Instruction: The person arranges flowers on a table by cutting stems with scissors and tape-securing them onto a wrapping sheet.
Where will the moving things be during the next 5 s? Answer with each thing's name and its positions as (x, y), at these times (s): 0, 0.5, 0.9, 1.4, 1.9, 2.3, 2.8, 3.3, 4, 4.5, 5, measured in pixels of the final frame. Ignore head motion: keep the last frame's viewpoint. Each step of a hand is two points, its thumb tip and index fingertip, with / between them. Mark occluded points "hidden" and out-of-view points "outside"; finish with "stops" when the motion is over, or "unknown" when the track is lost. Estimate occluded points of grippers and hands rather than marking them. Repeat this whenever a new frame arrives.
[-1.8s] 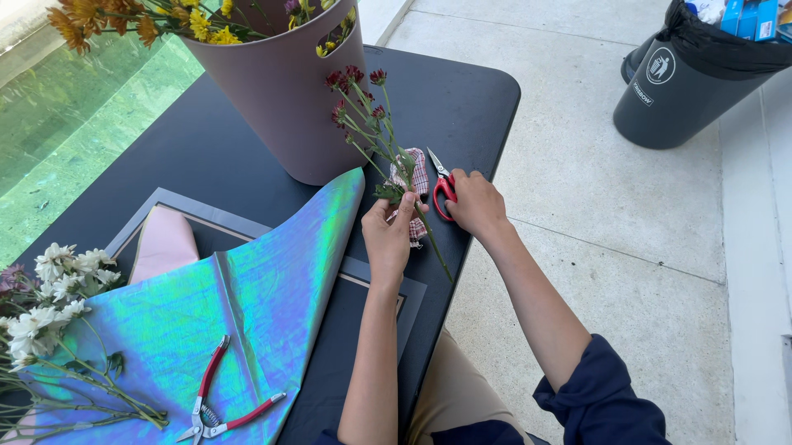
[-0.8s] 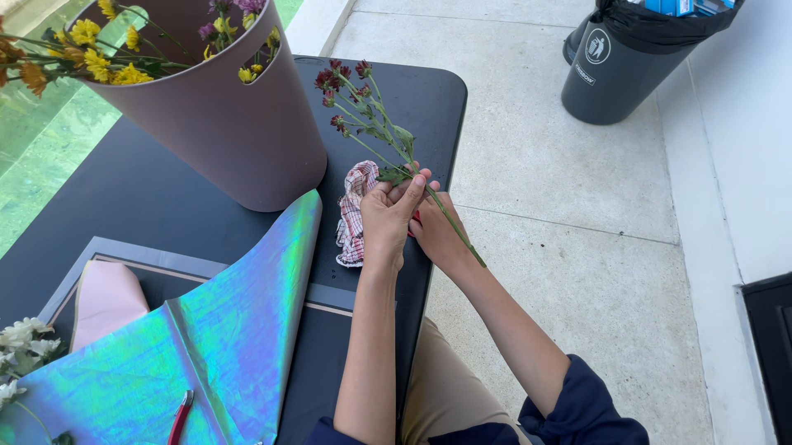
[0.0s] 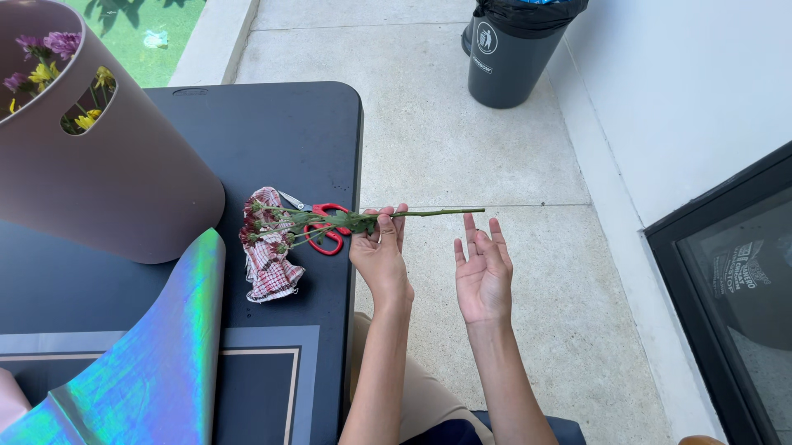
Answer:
dark red flower stem: (349, 221) (341, 224) (335, 230) (328, 231) (309, 234) (228, 253) (215, 258) (274, 239) (286, 240) (289, 241) (293, 242)
red-handled scissors: (319, 220) (319, 220) (319, 220) (319, 220) (319, 220) (309, 219) (338, 239) (430, 277) (426, 269) stops
left hand: (382, 213)/(379, 213) (376, 218)/(372, 217) (368, 221)/(363, 220) (359, 222)/(357, 222) (340, 224)/(339, 223) (261, 237)/(257, 235) (247, 242)/(246, 241) (304, 227)/(302, 227) (321, 232)/(317, 231) (325, 233)/(321, 232) (329, 234)/(326, 234)
right hand: (477, 231)/(490, 217) (484, 238)/(480, 237) (463, 230)/(457, 237) (454, 236)/(458, 226) (416, 239)/(421, 219) (323, 238)/(325, 216) (353, 265)/(342, 224) (442, 273)/(413, 267) (423, 262)/(413, 260) (422, 265)/(414, 262) (433, 258)/(418, 258)

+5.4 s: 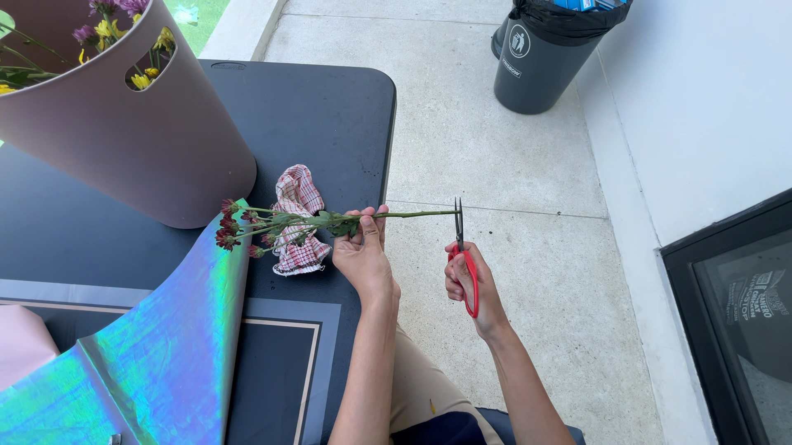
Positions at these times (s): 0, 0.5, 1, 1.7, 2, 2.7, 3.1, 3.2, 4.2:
dark red flower stem: (327, 220) (328, 220) (265, 219) (172, 245) (184, 234) (224, 190) (251, 178) (250, 177) (256, 167)
red-handled scissors: (463, 257) (465, 256) (356, 219) (265, 244) stops
red and white checkered cloth: (298, 221) (298, 221) (298, 221) (260, 259) (350, 212) (248, 329) (281, 313) (282, 315) (313, 331)
left hand: (363, 216)/(359, 215) (364, 216)/(360, 216) (307, 213)/(303, 210) (218, 244)/(218, 235) (246, 238)/(242, 230) (285, 220)/(299, 210) (302, 213)/(325, 208) (299, 214)/(322, 211) (281, 212)/(313, 211)
right hand: (460, 250)/(446, 250) (449, 253)/(444, 254) (374, 225)/(380, 205) (287, 214)/(286, 208) (367, 168)/(346, 169) (293, 244)/(305, 253) (315, 238)/(320, 252) (316, 238)/(318, 254) (349, 272)/(339, 282)

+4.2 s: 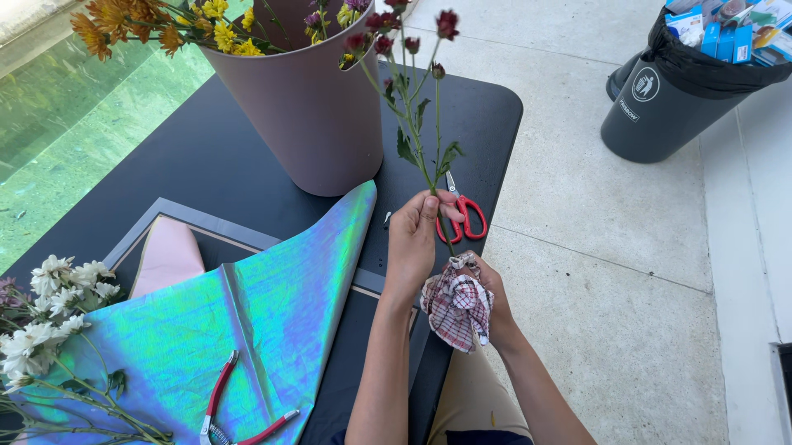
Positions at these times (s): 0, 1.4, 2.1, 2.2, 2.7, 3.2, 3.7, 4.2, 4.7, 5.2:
dark red flower stem: (421, 148) (468, 144) (433, 156) (443, 158) (432, 135) (416, 141) (420, 131) (425, 137) (445, 155) (508, 153)
red and white checkered cloth: (457, 300) (462, 239) (461, 274) (459, 261) (450, 278) (477, 291) (452, 272) (453, 294) (477, 229) (446, 228)
left hand: (430, 192)/(457, 198) (440, 235)/(447, 235) (439, 184)/(452, 183) (461, 199)/(472, 193) (444, 174)/(460, 172) (430, 170)/(441, 164) (446, 169)/(449, 165) (445, 175)/(452, 173) (449, 209)/(465, 208) (456, 218)/(458, 201)
right hand: (459, 264)/(447, 272) (464, 197)/(463, 200) (458, 241)/(455, 236) (452, 227)/(452, 223) (449, 243)/(447, 242) (482, 261)/(479, 258) (448, 237)/(441, 236) (456, 277)/(453, 267) (503, 203)/(480, 196) (453, 210)/(453, 207)

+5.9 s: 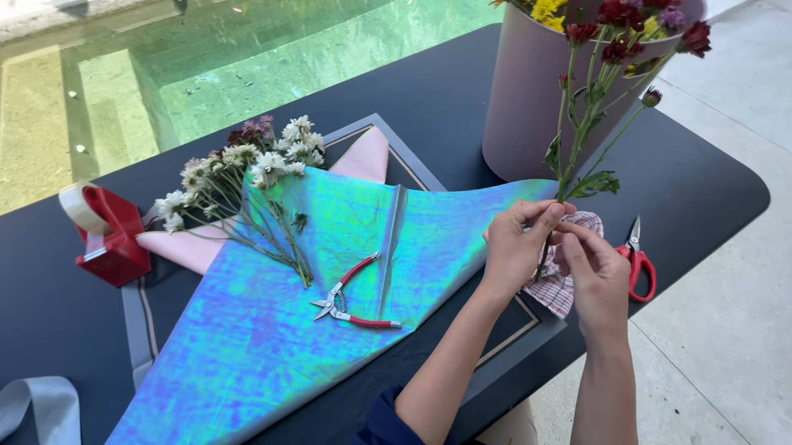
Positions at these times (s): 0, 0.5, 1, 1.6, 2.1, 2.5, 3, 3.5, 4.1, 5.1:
dark red flower stem: (575, 148) (363, 129) (304, 177) (304, 190) (308, 190) (308, 191) (311, 191) (308, 190) (314, 195) (317, 198)
left hand: (563, 204)/(561, 201) (311, 210)/(318, 200) (269, 236)/(270, 235) (302, 245)/(297, 243) (295, 254)/(293, 257) (301, 256)/(300, 256) (275, 238)/(281, 239) (286, 230)/(290, 236) (252, 240)/(260, 248) (288, 261)/(292, 262)
right hand: (565, 234)/(554, 224) (361, 205)/(363, 202) (307, 232)/(307, 232) (313, 239)/(315, 238) (314, 235)/(318, 232) (311, 237)/(318, 234) (311, 233)/(319, 225) (312, 234)/(318, 226) (316, 235)/(324, 223) (313, 231)/(323, 214)

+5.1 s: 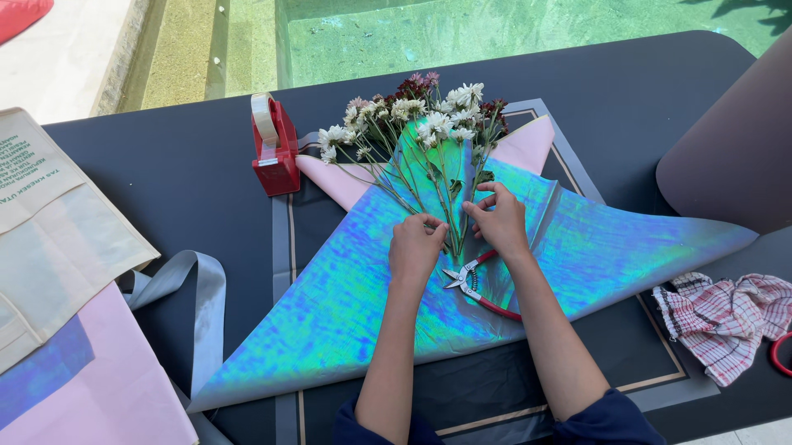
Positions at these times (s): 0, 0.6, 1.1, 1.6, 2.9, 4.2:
piece of clear tape: hidden hidden hidden (266, 165) (269, 173) (459, 197)
left hand: (444, 228)/(444, 230) (345, 211)/(349, 210) (254, 192)/(243, 175) (267, 175)/(256, 158) (267, 171)/(276, 175) (445, 211)/(450, 202)
right hand: (467, 205)/(479, 191) (462, 185)/(471, 165) (280, 159)/(284, 155) (266, 160)/(272, 162) (265, 170)/(271, 170) (483, 192)/(498, 172)

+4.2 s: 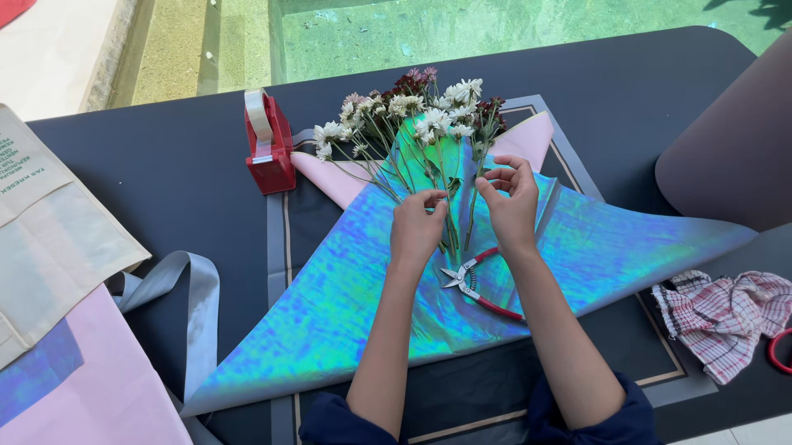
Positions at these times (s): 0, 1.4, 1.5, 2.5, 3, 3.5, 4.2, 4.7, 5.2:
white flower stems: (415, 146) (421, 131) stops
piece of clear tape: (455, 188) hidden hidden hidden (473, 164) (469, 152) stops
left hand: (442, 202)/(446, 194) (452, 153)/(452, 161) (452, 152)/(452, 161) (467, 157)/(467, 163) (465, 159)/(464, 161) (466, 157)/(464, 157) (465, 155)/(463, 156) (463, 158)/(463, 149) (467, 156)/(466, 146)
right hand: (480, 182)/(495, 162) (468, 214)/(501, 190) (466, 218)/(499, 192) (461, 216)/(495, 186) (479, 177)/(491, 158) (471, 144)/(471, 144) (463, 150)/(468, 147) stops

